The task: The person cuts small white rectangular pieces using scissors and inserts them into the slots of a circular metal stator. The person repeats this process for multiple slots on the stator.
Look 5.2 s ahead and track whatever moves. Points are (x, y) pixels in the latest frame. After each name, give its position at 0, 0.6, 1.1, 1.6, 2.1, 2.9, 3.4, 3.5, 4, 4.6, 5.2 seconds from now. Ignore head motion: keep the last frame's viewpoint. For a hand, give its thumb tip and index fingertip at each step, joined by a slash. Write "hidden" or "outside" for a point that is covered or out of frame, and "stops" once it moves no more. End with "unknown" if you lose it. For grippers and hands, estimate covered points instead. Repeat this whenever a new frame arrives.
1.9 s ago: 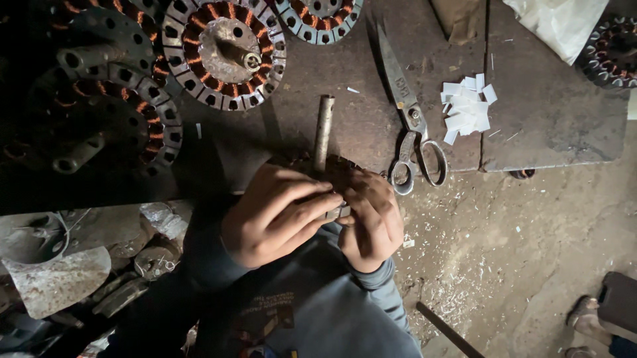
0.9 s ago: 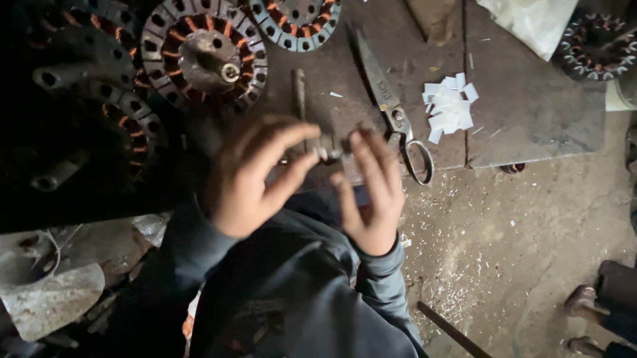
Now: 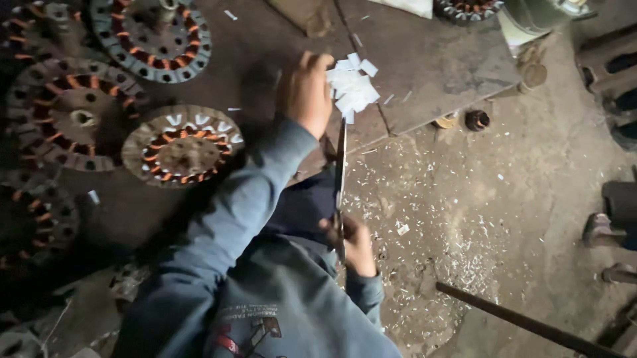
copper-wound stator with shaft and some white slot liners: (183, 147) (183, 147) (183, 147) (183, 147) (183, 147) (183, 147) (183, 147) (183, 147) (183, 147) (183, 147) (222, 142)
large metal scissors: (339, 194) (361, 188) (364, 171) (378, 203) (400, 233) (335, 114) (326, 100) stops
small white rectangular paper piece: hidden (354, 106) (360, 140) (396, 180) (364, 179) (329, 178) (342, 191) (342, 194) (330, 197) (243, 190) (205, 144)
left hand: (323, 78)/(330, 59) (352, 116)/(357, 101) (356, 153)/(357, 135) (378, 185)/(392, 172) (419, 232)/(432, 223) (319, 187)/(321, 172) (317, 190)/(315, 182) (318, 192)/(315, 187) (312, 196)/(300, 196) (153, 158)/(112, 119) (196, 168)/(182, 121)
right hand: (325, 224)/(329, 232) (336, 223)/(343, 207) (329, 213)/(357, 201) (353, 229)/(359, 231) (374, 256)/(388, 250) (345, 167)/(368, 148) (371, 211)/(376, 206) (374, 213)/(377, 207) (347, 217)/(351, 202) (259, 201)/(261, 196) (209, 154)/(217, 146)

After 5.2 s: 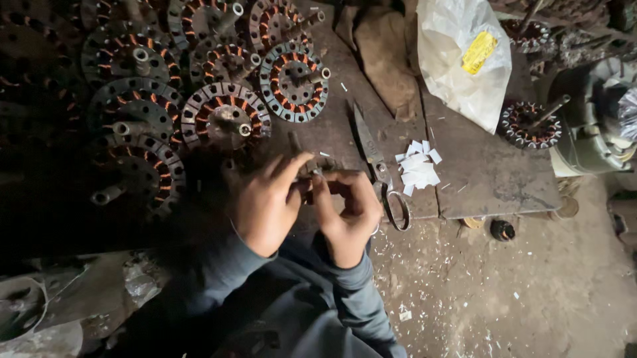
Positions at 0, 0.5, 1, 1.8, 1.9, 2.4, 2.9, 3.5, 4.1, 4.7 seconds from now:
copper-wound stator with shaft and some white slot liners: (307, 174) (329, 199) (326, 201) (323, 207) (321, 204) (323, 194) (307, 168) (336, 156) stops
large metal scissors: (380, 169) (380, 169) (380, 169) (380, 169) (380, 169) (380, 169) (376, 173) (379, 249) (398, 239) (394, 214)
small white rectangular paper piece: (317, 172) (341, 199) (346, 207) hidden hidden hidden hidden hidden hidden hidden
small white rectangular paper piece: hidden hidden hidden hidden hidden hidden hidden hidden (424, 183) (410, 181)
left hand: (297, 186)/(308, 151) (324, 212)/(339, 184) (339, 214)/(336, 186) (328, 224)/(331, 203) (325, 222)/(328, 199) (325, 196)/(325, 175) (307, 154)/(303, 135) (416, 163)/(418, 153) (416, 187)/(426, 183) (397, 181)/(404, 172)
right hand: (317, 180)/(325, 176) (347, 206)/(355, 202) (347, 213)/(360, 192) (351, 225)/(356, 208) (347, 221)/(354, 206) (340, 205)/(353, 185) (379, 223)/(396, 197) (361, 271)/(364, 285) (376, 261)/(388, 252) (379, 248)/(391, 248)

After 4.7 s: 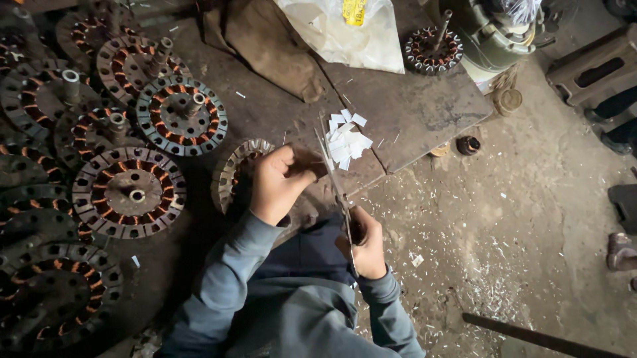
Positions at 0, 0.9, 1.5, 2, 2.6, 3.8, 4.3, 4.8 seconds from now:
copper-wound stator with shaft and some white slot liners: (245, 176) (245, 176) (245, 176) (245, 176) (245, 176) (237, 189) (262, 207) (266, 206)
large metal scissors: (340, 197) (368, 236) (346, 240) (326, 183) (294, 162) stops
small white rectangular paper piece: (326, 165) (362, 198) (350, 194) (308, 211) (289, 217) (242, 161) hidden hidden
left hand: (315, 171)/(316, 161) (359, 207)/(361, 189) (347, 200)/(349, 188) (299, 219)/(296, 208) (283, 226)/(282, 215) (237, 179)/(226, 156) (264, 213)/(256, 186) (263, 211)/(255, 185)
right hand: (338, 237)/(349, 232) (346, 272)/(351, 266) (338, 272)/(349, 268) (333, 214)/(346, 202) (302, 225)/(298, 218) (246, 167)/(256, 162) (278, 202)/(283, 196) (275, 204)/(285, 195)

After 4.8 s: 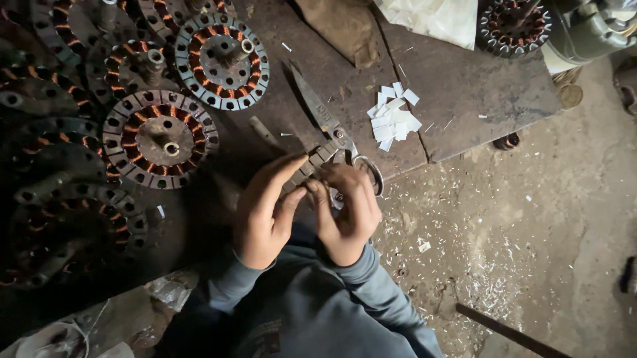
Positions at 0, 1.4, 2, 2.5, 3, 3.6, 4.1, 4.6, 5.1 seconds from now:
copper-wound stator with shaft and some white slot liners: (301, 173) (305, 197) (305, 200) (303, 200) (301, 196) (254, 182) (259, 181) (264, 196) (265, 199)
large metal scissors: (339, 134) (339, 134) (339, 134) (339, 134) (339, 134) (339, 134) (338, 134) (325, 127) (325, 127)
left hand: (301, 185)/(298, 154) (317, 215)/(308, 194) (315, 228)/(309, 202) (319, 225)/(309, 199) (307, 213)/(304, 184) (245, 191)/(243, 167) (254, 189)/(251, 164) (258, 204)/(254, 181) (261, 210)/(259, 186)
right hand: (316, 179)/(329, 172) (319, 205)/(325, 187) (319, 211)/(330, 195) (325, 211)/(324, 197) (317, 196)/(323, 177) (345, 176)/(350, 159) (337, 191)/(340, 175) (268, 212)/(288, 156) (278, 203)/(288, 172)

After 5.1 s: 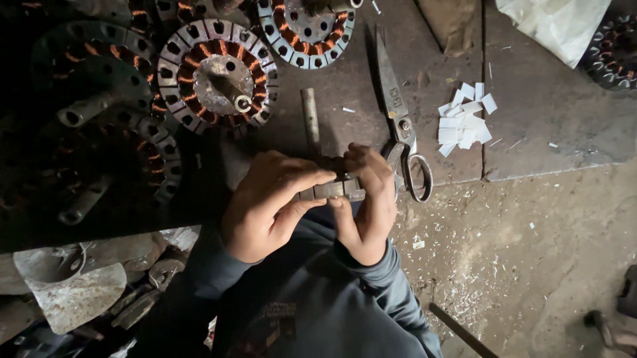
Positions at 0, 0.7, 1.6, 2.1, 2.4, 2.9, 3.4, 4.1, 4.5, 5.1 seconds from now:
copper-wound stator with shaft and some white slot liners: (318, 183) (320, 157) (288, 107) stops
large metal scissors: (403, 126) (403, 126) (396, 191) (460, 250) (450, 239) (400, 205) (413, 211) (412, 225) (424, 239) (441, 248)
small white rectangular paper piece: hidden hidden hidden hidden (436, 125) (428, 149) (440, 184) (454, 216) (462, 233) (477, 202)
left hand: (319, 197)/(328, 173) (316, 165)/(321, 141) (343, 180)/(365, 173) (447, 136)/(457, 126) (436, 135)/(441, 125) (422, 159)/(436, 142) (432, 190)/(441, 179) (438, 216)/(449, 206) (457, 239)/(471, 222) (478, 217)/(485, 198)
right hand: (332, 191)/(353, 163) (346, 191)/(382, 152) (377, 213)/(392, 222) (448, 262)/(412, 258) (430, 268)/(402, 246) (370, 234)/(378, 210) (369, 225)/(391, 223) (377, 256)/(385, 252) (385, 258)/(395, 261) (397, 269)/(411, 263)

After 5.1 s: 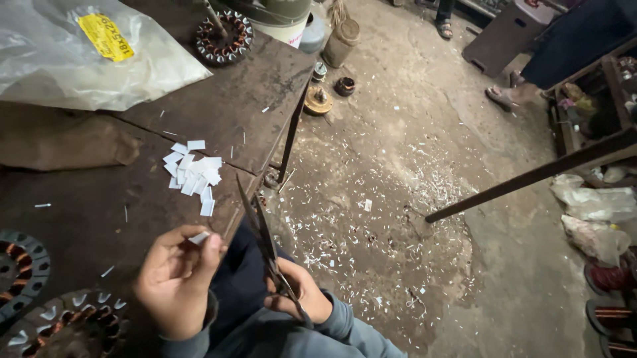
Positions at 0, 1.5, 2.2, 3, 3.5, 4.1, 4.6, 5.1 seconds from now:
copper-wound stator with shaft and some white slot liners: (68, 328) (68, 328) (68, 328) (68, 328) (94, 318) (130, 294) (147, 297) (163, 300)
large metal scissors: (269, 254) (219, 251) (140, 227) stops
small white rectangular paper piece: (199, 238) (111, 244) (146, 291) outside outside (94, 317) (95, 337) (103, 337)
left hand: (214, 242)/(202, 228) (106, 244)/(92, 238) (144, 309)/(139, 297) outside outside outside (93, 352)/(45, 357) (105, 357)/outside
right hand: (268, 305)/(270, 287) (220, 293)/(244, 283) (163, 290)/(157, 288) outside outside (97, 324)/(102, 300) (114, 326)/(87, 302) (136, 324)/(124, 298)

